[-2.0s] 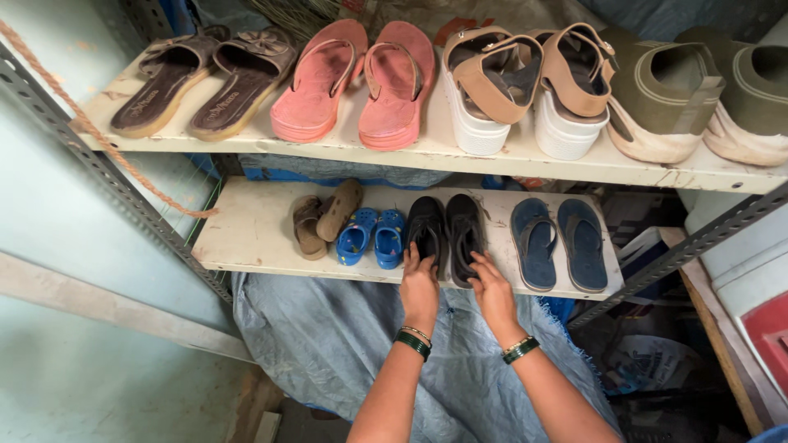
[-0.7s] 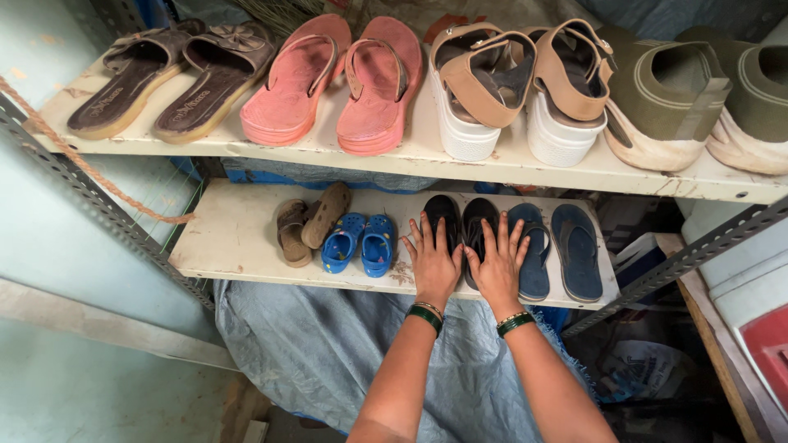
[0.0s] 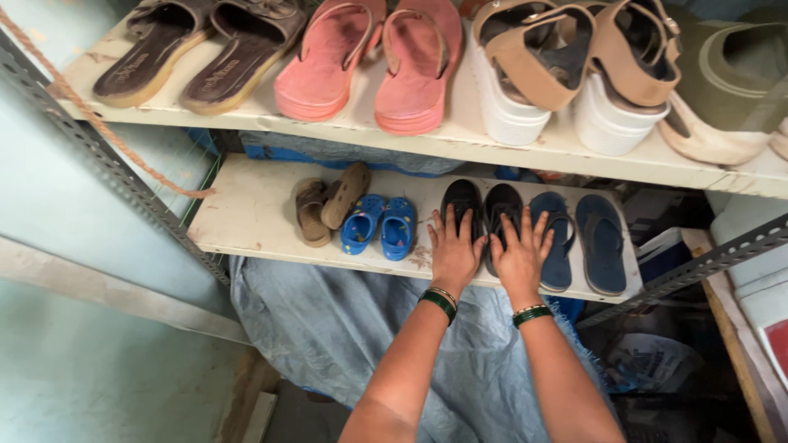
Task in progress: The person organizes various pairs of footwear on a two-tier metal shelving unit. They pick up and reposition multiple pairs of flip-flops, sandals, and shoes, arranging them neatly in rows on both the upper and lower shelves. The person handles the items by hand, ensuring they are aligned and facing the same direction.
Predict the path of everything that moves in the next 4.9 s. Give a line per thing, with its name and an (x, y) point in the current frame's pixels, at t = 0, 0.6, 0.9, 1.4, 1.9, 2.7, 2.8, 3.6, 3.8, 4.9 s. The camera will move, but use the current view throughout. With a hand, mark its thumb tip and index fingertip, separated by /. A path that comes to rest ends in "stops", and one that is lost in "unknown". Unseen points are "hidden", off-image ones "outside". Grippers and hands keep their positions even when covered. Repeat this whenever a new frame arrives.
small blue clog: (398, 228) (398, 228) (398, 228) (417, 231) (402, 229) (412, 220) stops
small brown sandal: (345, 196) (345, 196) (345, 196) (330, 190) (290, 202) stops
left hand: (485, 236)/(467, 209) (380, 229)/(363, 199) (350, 219)/(334, 188) (346, 217)/(345, 210) (379, 258)/(373, 205) (379, 245)/(372, 208) (382, 249)/(373, 208) (387, 244)/(380, 208) (389, 245)/(373, 205) (351, 274)/(353, 240)
right hand: (492, 237)/(503, 216) (423, 239)/(445, 213) (355, 235)/(377, 206) (358, 234)/(374, 216) (379, 242)/(401, 220) (400, 244)/(408, 222) (400, 244)/(411, 220) (401, 242)/(417, 218) (397, 240)/(416, 218) (380, 240)/(386, 226)

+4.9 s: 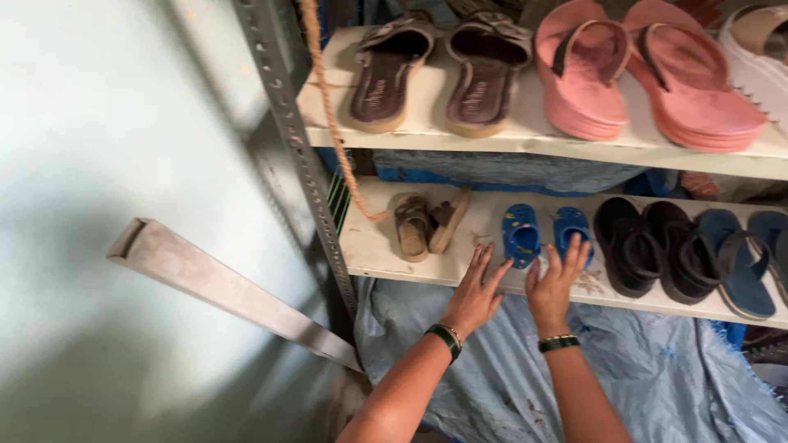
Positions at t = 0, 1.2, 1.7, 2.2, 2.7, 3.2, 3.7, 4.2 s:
small brown sandal: (448, 220) (471, 225) (459, 228) (456, 228) (456, 229) (464, 228) stops
left hand: (503, 297)/(509, 260) (437, 252)/(414, 214) (438, 256)/(419, 214) (438, 256)/(421, 212) (439, 255)/(420, 213) (437, 258)/(418, 219) (441, 267)/(409, 220) (531, 249)/(536, 225)
right hand: (536, 261)/(550, 245) (454, 254)/(472, 227) (443, 261)/(467, 234) (442, 261)/(465, 234) (442, 262)/(467, 234) (442, 266)/(469, 233) (459, 262)/(496, 229) (519, 248)/(567, 217)

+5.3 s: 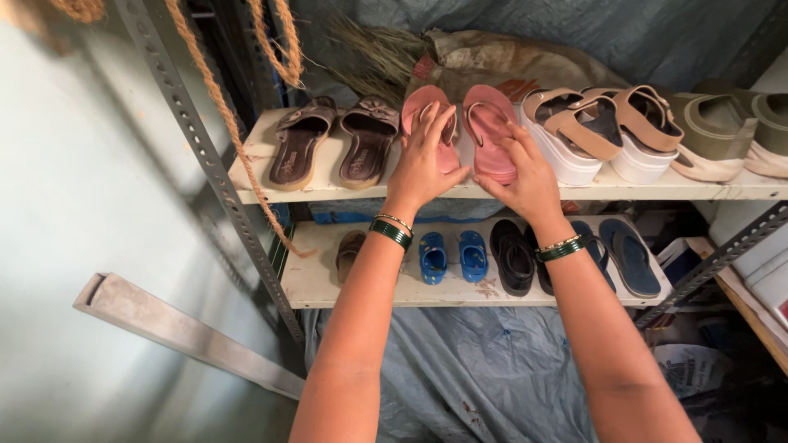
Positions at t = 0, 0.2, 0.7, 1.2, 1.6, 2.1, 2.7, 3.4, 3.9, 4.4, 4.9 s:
dark brown slide with bow: (299, 144) (299, 144) (299, 144) (299, 144) (299, 144) (302, 127) (306, 129) (289, 145) stops
dark brown slide with bow: (367, 143) (367, 143) (367, 143) (367, 143) (367, 143) (370, 123) (374, 124) (355, 144) stops
left hand: (468, 171)/(449, 108) (462, 166)/(451, 107) (462, 168)/(448, 108) (466, 168)/(443, 106) (383, 187)/(372, 137) (331, 162)/(294, 112) (329, 161)/(295, 111) (388, 164)/(362, 114) (540, 173)/(531, 111) (603, 173)/(605, 107) (594, 172)/(566, 132)
right hand: (477, 179)/(500, 141) (485, 172)/(500, 153) (484, 167)/(498, 155) (484, 172)/(502, 156) (418, 191)/(430, 156) (339, 166)/(361, 130) (355, 164)/(367, 144) (399, 173)/(415, 142) (551, 179)/(577, 146) (623, 178)/(660, 127) (613, 175)/(656, 138)

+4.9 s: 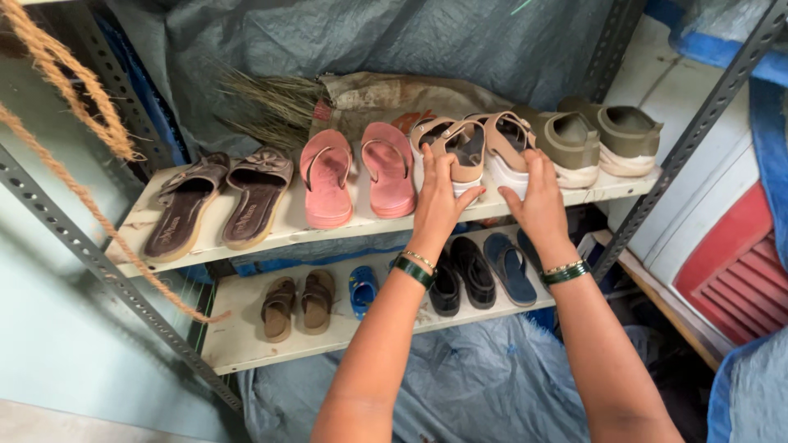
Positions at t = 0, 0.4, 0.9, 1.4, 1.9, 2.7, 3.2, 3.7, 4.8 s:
left hand: (483, 189)/(452, 157) (483, 200)/(456, 159) (483, 203)/(463, 154) (478, 200)/(459, 158) (486, 194)/(492, 166) (609, 154)/(601, 118) (598, 143)/(581, 145) (599, 163)/(584, 147) (608, 171)/(617, 122)
right hand: (501, 188)/(527, 153) (504, 192)/(528, 153) (503, 194)/(530, 152) (498, 189)/(525, 148) (530, 194)/(564, 157) (632, 150)/(642, 131) (633, 147)/(645, 145) (628, 149)/(644, 142) (612, 170)/(644, 121)

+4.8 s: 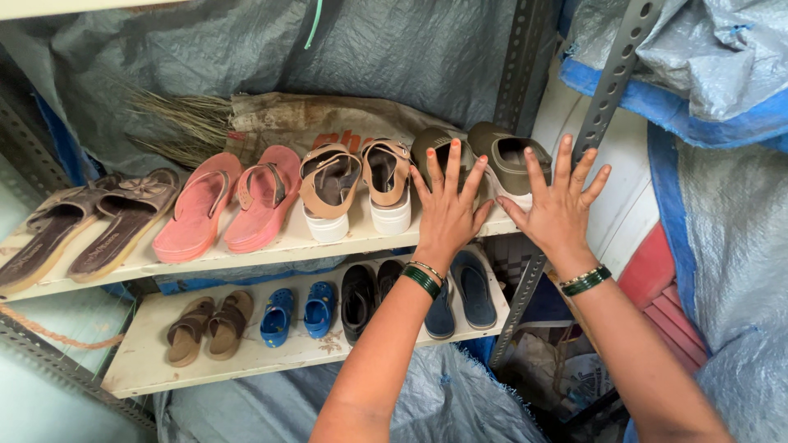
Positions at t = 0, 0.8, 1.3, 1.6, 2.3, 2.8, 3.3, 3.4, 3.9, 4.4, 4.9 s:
left hand: (490, 204)/(483, 156) (495, 207)/(491, 166) (427, 270)/(438, 242) (364, 291)/(371, 266) (281, 328)/(264, 299) (293, 337)/(276, 311) (296, 331)/(279, 305) (296, 329)/(281, 304) (298, 325)/(285, 318) (296, 320)/(291, 317) (298, 321)/(293, 316)
right hand: (502, 202)/(529, 152) (497, 204)/(519, 163) (443, 246)/(458, 210) (387, 279)/(402, 244) (304, 336)/(313, 303) (306, 331)/(320, 303) (305, 323)/(318, 301) (310, 318)/(319, 304) (309, 319)/(320, 312) stops

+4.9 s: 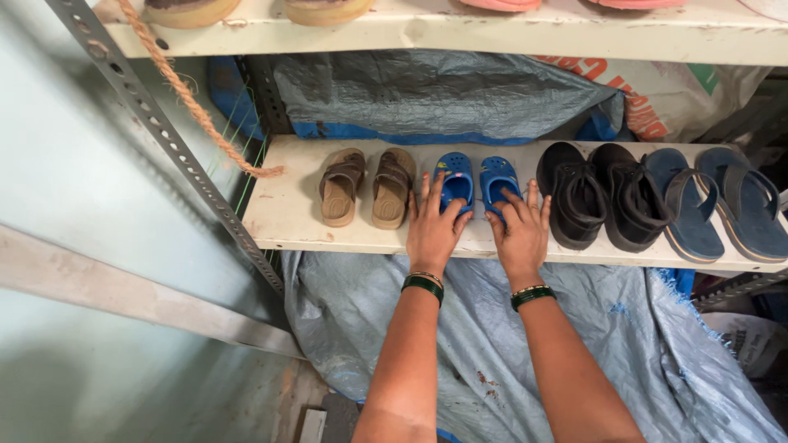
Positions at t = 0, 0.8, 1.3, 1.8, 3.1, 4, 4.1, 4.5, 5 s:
small brown sandal: (393, 187) (393, 187) (393, 187) (392, 191) (387, 188) (388, 189) (389, 189) (381, 186) (370, 188)
left hand: (472, 214)/(462, 205) (482, 247)/(471, 212) (354, 212)/(320, 178) (365, 229)/(337, 176) (367, 228)/(337, 175) (361, 224)/(334, 172) (360, 223)/(335, 173) (356, 220)/(323, 177) (352, 218)/(318, 173)
right hand: (485, 213)/(496, 208) (493, 219)/(512, 191) (386, 235)/(396, 212) (375, 230)/(393, 180) (376, 227)/(389, 177) (379, 225)/(396, 175) (379, 225)/(397, 175) (368, 219)/(398, 172) (360, 219)/(379, 175)

